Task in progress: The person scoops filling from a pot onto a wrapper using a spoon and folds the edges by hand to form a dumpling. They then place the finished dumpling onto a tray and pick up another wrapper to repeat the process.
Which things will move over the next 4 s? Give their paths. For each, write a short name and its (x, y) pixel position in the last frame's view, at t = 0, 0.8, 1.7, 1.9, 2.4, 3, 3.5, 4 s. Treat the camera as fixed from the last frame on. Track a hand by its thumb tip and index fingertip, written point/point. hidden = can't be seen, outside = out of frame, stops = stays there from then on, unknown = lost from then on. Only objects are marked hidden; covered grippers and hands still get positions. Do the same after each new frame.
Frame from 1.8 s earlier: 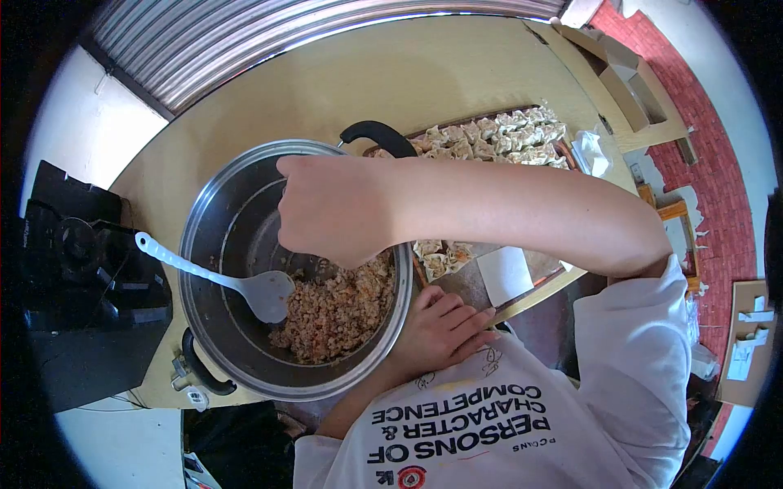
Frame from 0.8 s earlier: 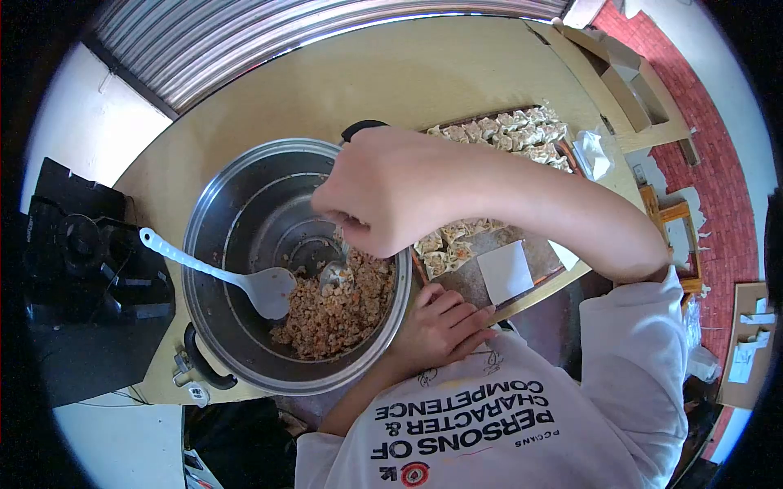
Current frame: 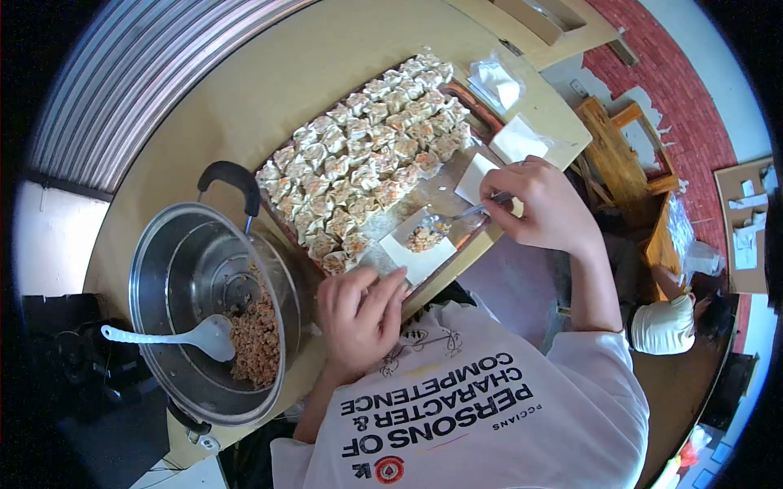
metal spoon: (460, 216) (454, 209) (469, 244) (465, 244) (456, 244) (459, 231) (470, 225) (464, 231)
scoop of minced meat filling: (425, 237) (424, 241) (422, 253) (413, 256) (417, 253) stops
left hand: (398, 296)/(401, 275) (406, 267)/(415, 241) (401, 274)/(403, 255) (401, 274)/(400, 252) (400, 271)/(393, 251) (397, 270)/(394, 253) (401, 273)/(396, 254) (403, 272)/(395, 257)
right hand: (494, 204)/(494, 200) (494, 203)/(493, 196) (507, 249)/(515, 244) (501, 246)/(511, 241) (492, 243)/(500, 238) (491, 227)/(499, 222) (502, 224)/(508, 220) (496, 231)/(502, 228)

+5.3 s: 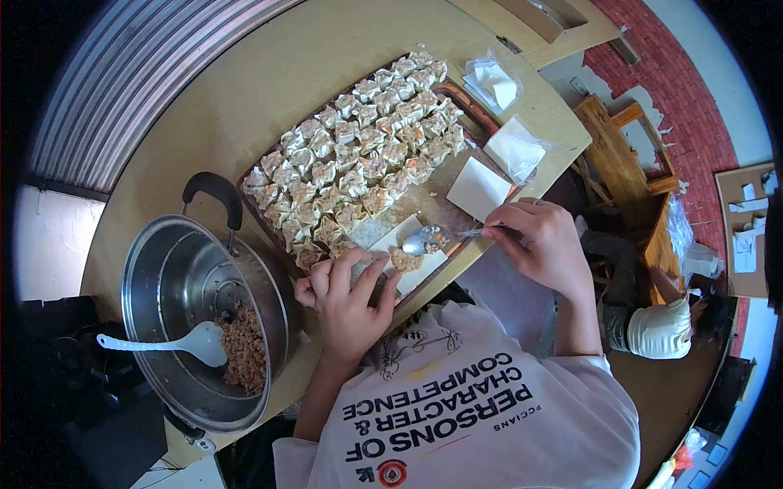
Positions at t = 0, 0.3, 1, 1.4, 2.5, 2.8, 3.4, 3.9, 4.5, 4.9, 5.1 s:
right hand: (491, 232)/(496, 226) (493, 223)/(496, 217) (477, 230)/(482, 224) (490, 230)/(493, 224) (488, 231)/(490, 226) (475, 231)/(483, 225) (486, 221)/(495, 217) (474, 222)/(482, 218) (474, 228)/(477, 222) (479, 224)/(484, 220) (492, 221)/(496, 217)

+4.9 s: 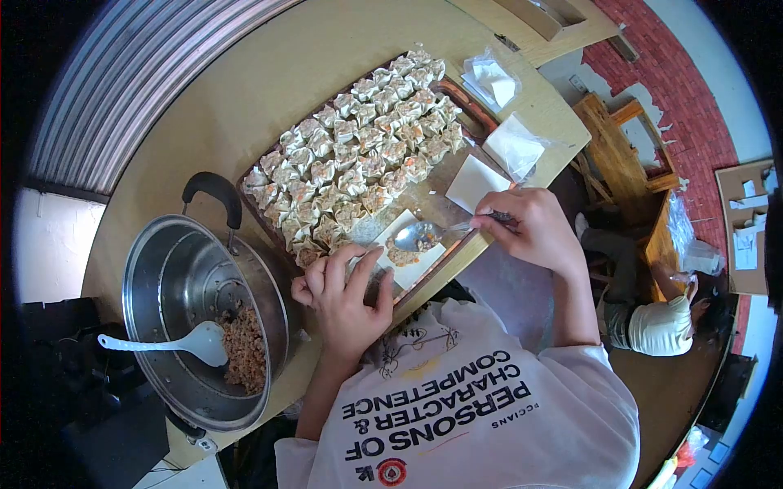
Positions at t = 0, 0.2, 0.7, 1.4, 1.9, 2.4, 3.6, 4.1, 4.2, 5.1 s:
metal spoon: (447, 230) (457, 223) (446, 222) (434, 233) (441, 225) (445, 230) (447, 258) (277, 282) (234, 330) (256, 333)
right hand: (478, 221)/(483, 217) (491, 218)/(495, 214) (483, 225)/(491, 221) (469, 230)/(476, 224) (474, 221)/(483, 217) (480, 224)/(487, 221) (479, 256)/(486, 253) (400, 295)/(387, 275) (308, 355)/(293, 338) (423, 221)/(417, 204)

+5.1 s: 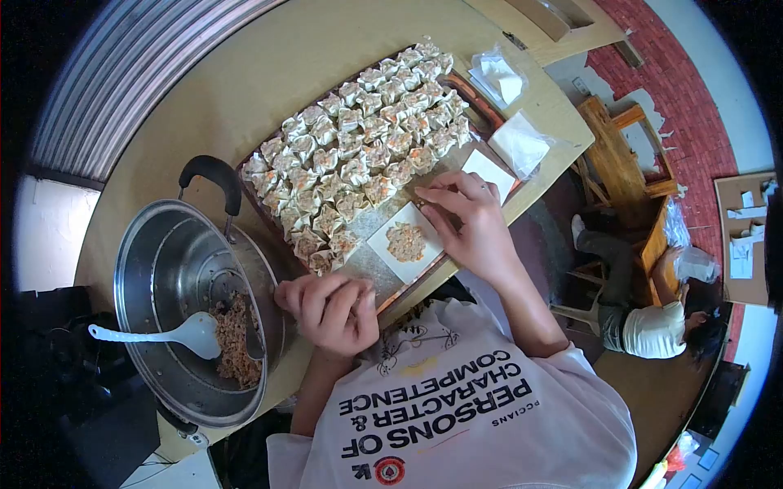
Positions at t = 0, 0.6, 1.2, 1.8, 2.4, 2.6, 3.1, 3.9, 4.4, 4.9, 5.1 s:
square dumpling wrapper: (406, 242) (399, 242) (393, 244) (395, 245) (397, 245) (398, 245) (397, 244) (390, 240) (394, 235) (417, 235) (417, 235)
left hand: (371, 286)/(364, 283) (390, 314)/(385, 300) (393, 307)/(388, 292) (388, 300)/(384, 289) (390, 297)/(389, 288) (389, 296)/(388, 287) (384, 311)/(382, 293) (391, 294)/(390, 278) (402, 281)/(401, 257) (407, 284)/(409, 247) (408, 284)/(409, 248)
right hand: (427, 214)/(422, 196) (420, 217)/(420, 197) (424, 237)/(413, 229) (436, 257)/(411, 241) (436, 262)/(408, 238) (431, 258)/(407, 232) (426, 281)/(415, 263) (416, 256)/(416, 245) (417, 247)/(417, 234) (458, 248)/(456, 240) (459, 246)/(456, 239)

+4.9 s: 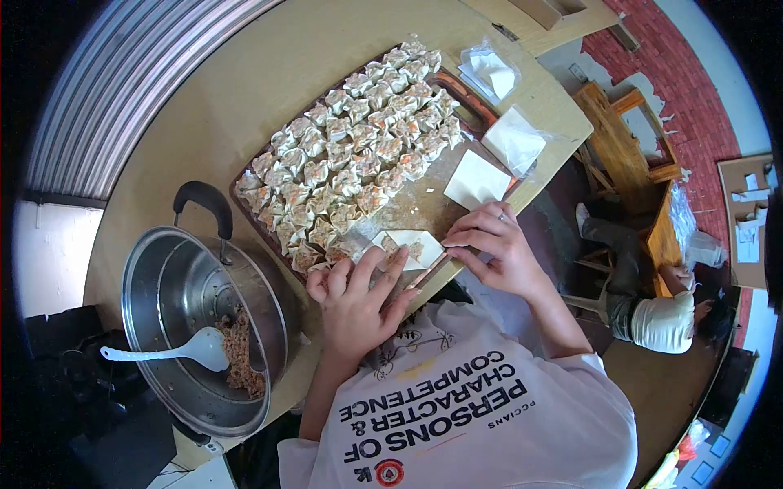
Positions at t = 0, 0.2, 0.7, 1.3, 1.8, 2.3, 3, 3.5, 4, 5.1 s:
square dumpling wrapper: (405, 249) (403, 249) (404, 250) (402, 250) (399, 250) (404, 251) (397, 251) (387, 254) (387, 253) (381, 256)
scoop of minced meat filling: (403, 248) (403, 248) (402, 249) (402, 249) (399, 249) (398, 249) (397, 250) (385, 249) stops
left hand: (405, 291)/(404, 254) (406, 291)/(405, 255) (403, 290)/(400, 259) (384, 285)/(389, 264) (388, 286)/(392, 262) (417, 282)/(418, 264) (390, 286)/(390, 261) (394, 290)/(390, 266) (393, 291)/(389, 266) (371, 295)/(365, 272)
right hand: (454, 253)/(451, 245) (456, 250)/(452, 244) (460, 253)/(448, 245) (448, 261)/(454, 247) (450, 257)/(451, 247) (444, 259)/(443, 249) (447, 257)/(442, 251) (413, 254)/(409, 247) (406, 253)/(403, 247) (399, 247)/(389, 231)

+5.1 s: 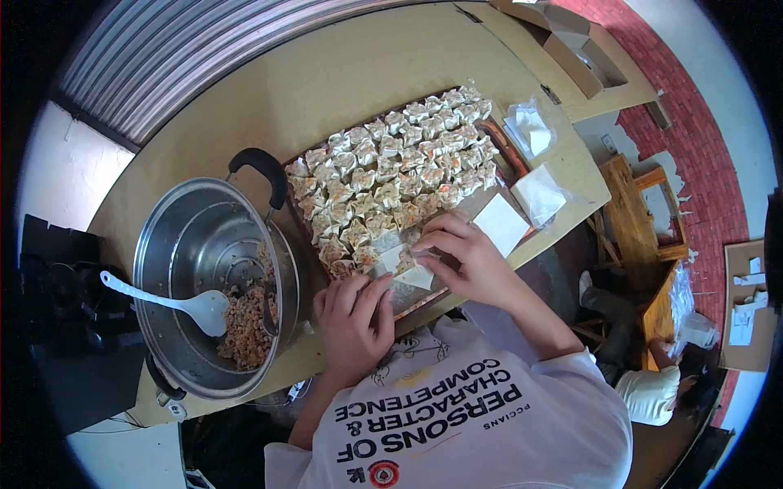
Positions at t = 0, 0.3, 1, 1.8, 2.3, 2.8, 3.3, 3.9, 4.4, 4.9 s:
square dumpling wrapper: (405, 267) (406, 267) (417, 279) stops
scoop of minced meat filling: (405, 262) (405, 263) (417, 273) (416, 272) hidden hidden hidden hidden hidden hidden
left hand: (387, 300)/(388, 276) (387, 307)/(386, 296) (403, 311)/(392, 289) (395, 310)/(393, 289) (397, 310)/(399, 285) (407, 305)/(413, 270) (412, 309)/(412, 272) unknown
right hand: (423, 263)/(418, 246) (424, 258)/(417, 235) (437, 299)/(444, 291) (421, 256)/(427, 247) (423, 281)/(426, 274) (428, 285)/(426, 275) (447, 288)/(433, 269) (444, 302)/(418, 279) (445, 304)/(418, 278) (448, 305)/(414, 284)

